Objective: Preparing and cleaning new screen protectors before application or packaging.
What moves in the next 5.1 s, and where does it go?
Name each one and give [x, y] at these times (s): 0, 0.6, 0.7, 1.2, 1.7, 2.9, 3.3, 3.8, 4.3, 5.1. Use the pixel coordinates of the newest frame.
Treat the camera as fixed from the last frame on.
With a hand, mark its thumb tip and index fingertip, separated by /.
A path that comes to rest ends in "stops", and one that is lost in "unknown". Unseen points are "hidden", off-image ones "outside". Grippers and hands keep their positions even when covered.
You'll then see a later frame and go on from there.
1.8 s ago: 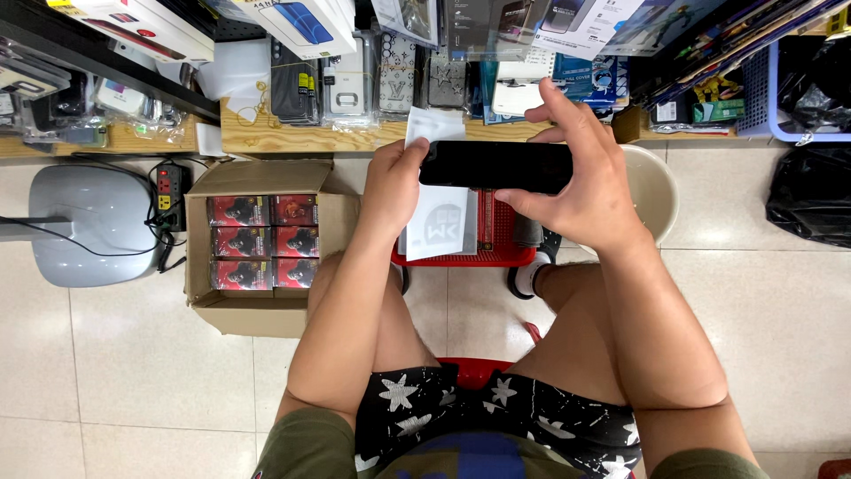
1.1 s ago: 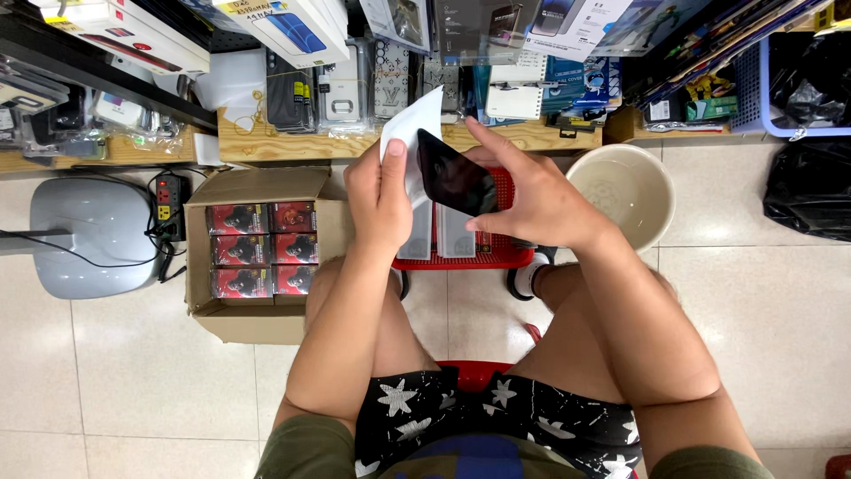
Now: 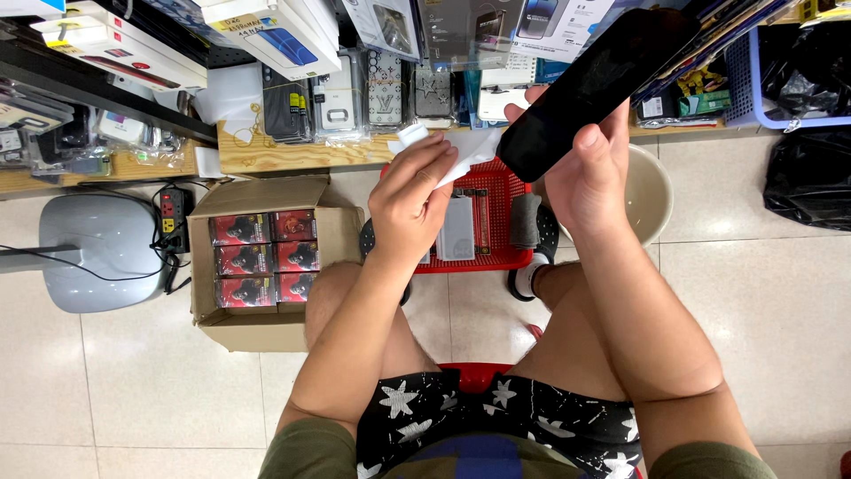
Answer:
black glass screen protector: [594, 93] [590, 93] [593, 92] [599, 83] [534, 108] [500, 144] [523, 133] [513, 125] hidden hidden
white translucent protector sleeve: [468, 153] [472, 156] [477, 157] [485, 163] [476, 201] [477, 218] [481, 220] [474, 206] [461, 177] [465, 154]
small white cleaning wipe: [411, 136] [414, 138] [424, 139] [438, 143] hidden hidden hidden hidden hidden hidden
left hand: [454, 166]/[456, 154] [456, 171]/[460, 156] [464, 175]/[469, 158] [477, 182]/[478, 159] [472, 181]/[437, 211] [471, 178]/[479, 190] [477, 198]/[485, 188] [456, 174]/[463, 180] [431, 148]/[439, 151] [440, 159]/[420, 160]
right hand: [583, 133]/[580, 81] [569, 127]/[582, 74] [561, 128]/[588, 69] [523, 151]/[599, 77] [606, 126]/[656, 39] [531, 126]/[523, 121] [566, 99]/[559, 101] [563, 103]/[539, 93] [494, 152]/[491, 109] [498, 151]/[510, 140]

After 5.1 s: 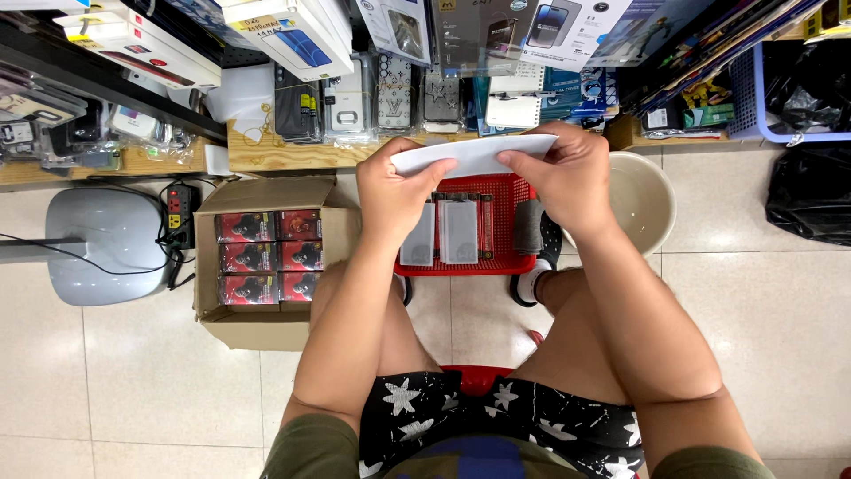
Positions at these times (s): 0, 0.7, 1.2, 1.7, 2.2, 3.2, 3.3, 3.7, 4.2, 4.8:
white translucent protector sleeve: [473, 156] [472, 172] [467, 172] [455, 172] [456, 125] [408, 243] stops
white translucent protector sleeve: [459, 232] [459, 232] [459, 232] [459, 232] [459, 232] [459, 232] [459, 232] [456, 229] [446, 181] [393, 166]
small white cleaning wipe: hidden [450, 224] [452, 227] [435, 212] [363, 151] hidden hidden hidden hidden [457, 149]
left hand: [449, 160]/[430, 160] [453, 175]/[445, 163] [447, 176]/[443, 157] [446, 168]/[444, 153] [338, 114]/[358, 111] [398, 126]/[411, 124] [401, 128]/[412, 123] [417, 127]/[427, 123] [375, 116]/[386, 120] [370, 139]/[439, 113]
right hand: [506, 154]/[518, 144] [510, 163]/[512, 150] [509, 170]/[505, 148] [492, 167]/[489, 148] [519, 134]/[523, 125] [437, 252]/[436, 245] [450, 245]/[462, 231] [457, 258]/[482, 245] [455, 201]/[460, 198] [453, 193]/[449, 192]

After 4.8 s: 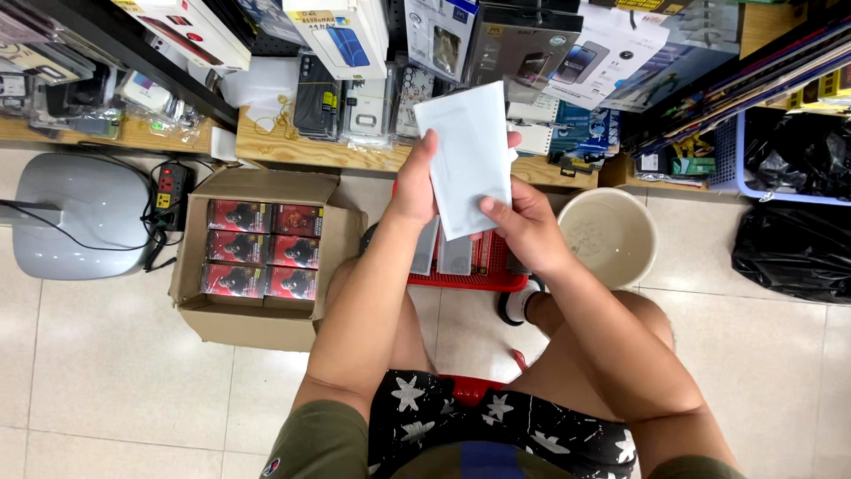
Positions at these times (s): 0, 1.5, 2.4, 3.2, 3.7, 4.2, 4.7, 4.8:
white translucent protector sleeve: [467, 160] [480, 165] [543, 239] [554, 255] [511, 236] [499, 241] [490, 202] [482, 195]
black glass screen protector: hidden [474, 89] [567, 167] [613, 141] [587, 194] [529, 221] [480, 186] [468, 176]
small white cleaning wipe: [512, 156] [521, 161] [563, 276] [567, 294] [565, 276] [563, 259] [531, 201] [522, 181]
left hand: [437, 135]/[496, 122] [428, 136]/[516, 147] [500, 157]/[543, 168] [513, 194]/[584, 248] [504, 197]/[534, 202] [501, 161]/[543, 175] [457, 149]/[513, 141] [432, 135]/[506, 147]
right hand: [485, 200]/[480, 199] [472, 214]/[462, 215] [609, 217]/[537, 124] [711, 114]/[652, 59] [673, 158]/[603, 109] [600, 187]/[532, 139] [569, 144]/[521, 140] [551, 152]/[514, 156]

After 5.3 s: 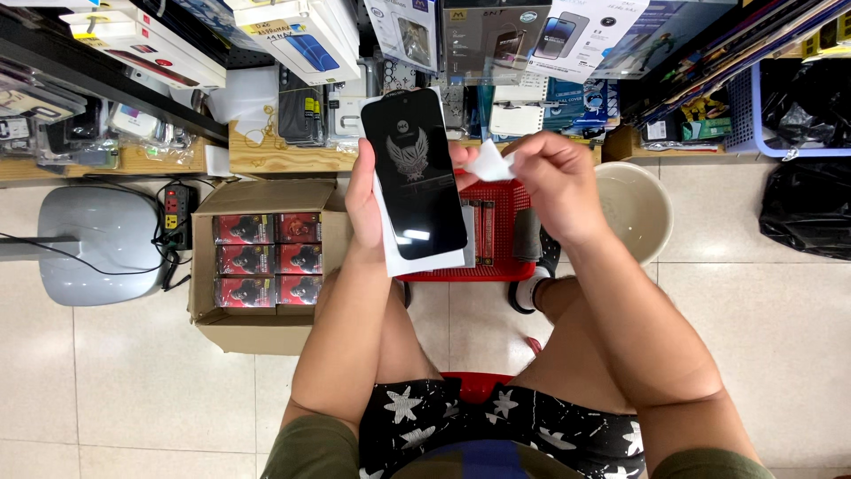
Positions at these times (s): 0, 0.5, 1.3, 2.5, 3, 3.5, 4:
white translucent protector sleeve: [412, 206] [421, 200] [415, 214] [438, 207] [437, 211] [451, 217] [446, 220]
black glass screen protector: [414, 174] [437, 173] [417, 188] [441, 184] [457, 189] [461, 197] [465, 202]
small white cleaning wipe: [489, 162] [504, 161] [499, 163] [491, 161] [409, 181] stops
left hand: [365, 133]/[444, 137] [418, 159]/[462, 139] [365, 141]/[462, 150] [399, 153]/[465, 139] [445, 172]/[473, 139] [424, 170]/[491, 167] [429, 163]/[475, 154]
right hand: [516, 156]/[514, 161] [534, 144]/[528, 147] [525, 145]/[520, 149] [484, 176]/[481, 177] [492, 171]/[484, 154] [516, 193]/[520, 112] [502, 217]/[477, 140]

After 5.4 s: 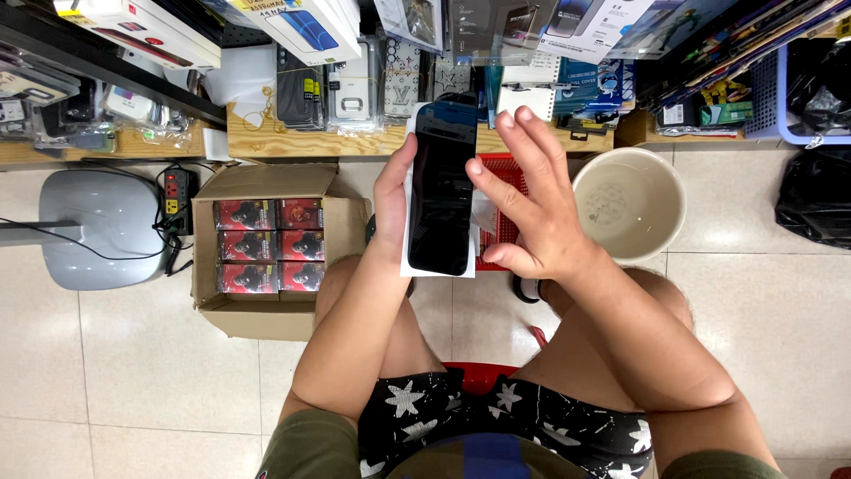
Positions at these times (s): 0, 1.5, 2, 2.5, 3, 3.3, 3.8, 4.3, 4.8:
white translucent protector sleeve: [437, 206] [411, 188] [418, 193] [441, 190] [436, 276] [449, 279] [447, 278] [459, 279] [465, 282]
black glass screen protector: [443, 185] [407, 158] [399, 152] [445, 173] [464, 209] [468, 195] [464, 193] [476, 196] [490, 201]
small white cleaning wipe: [483, 213] [456, 132] [454, 131] hidden hidden hidden hidden hidden hidden
left hand: [417, 134]/[477, 131] [349, 135]/[418, 111] [339, 130]/[405, 107] [394, 136]/[469, 131] [450, 136]/[482, 157] [457, 149]/[491, 160] [449, 137]/[483, 156] [461, 172]/[499, 176] [477, 175]/[509, 178]
right hand: [493, 263]/[470, 166] [425, 284]/[405, 229] [456, 253]/[445, 185] [448, 303]/[421, 250] [462, 259]/[442, 192] [466, 232]/[456, 167] [446, 307]/[425, 254] [487, 245]/[464, 178] [501, 229]/[476, 163]

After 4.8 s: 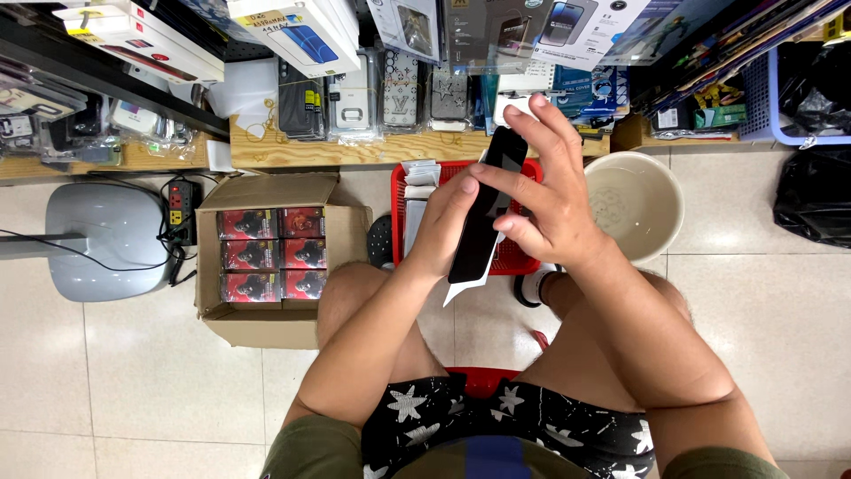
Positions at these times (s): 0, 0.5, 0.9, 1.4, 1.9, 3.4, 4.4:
white translucent protector sleeve: [464, 285] [478, 286] [471, 278] [431, 269] [463, 273] [446, 269] [465, 286]
black glass screen protector: [487, 205] [484, 205] [473, 198] [429, 176] [467, 197] [437, 179] [492, 210]
small white cleaning wipe: hidden [527, 241] [511, 218] [488, 182] hidden [497, 170] hidden
left hand: [474, 180]/[506, 182] [453, 182]/[486, 183] [440, 174]/[475, 160] [385, 157]/[460, 146] [439, 177]/[493, 165] [399, 159]/[448, 147] [459, 184]/[503, 181]
right hand: [498, 232]/[472, 169] [530, 193]/[515, 112] [484, 228]/[472, 141] [439, 309]/[409, 248] [505, 206]/[506, 120] [434, 295]/[409, 222] [512, 228]/[488, 150]

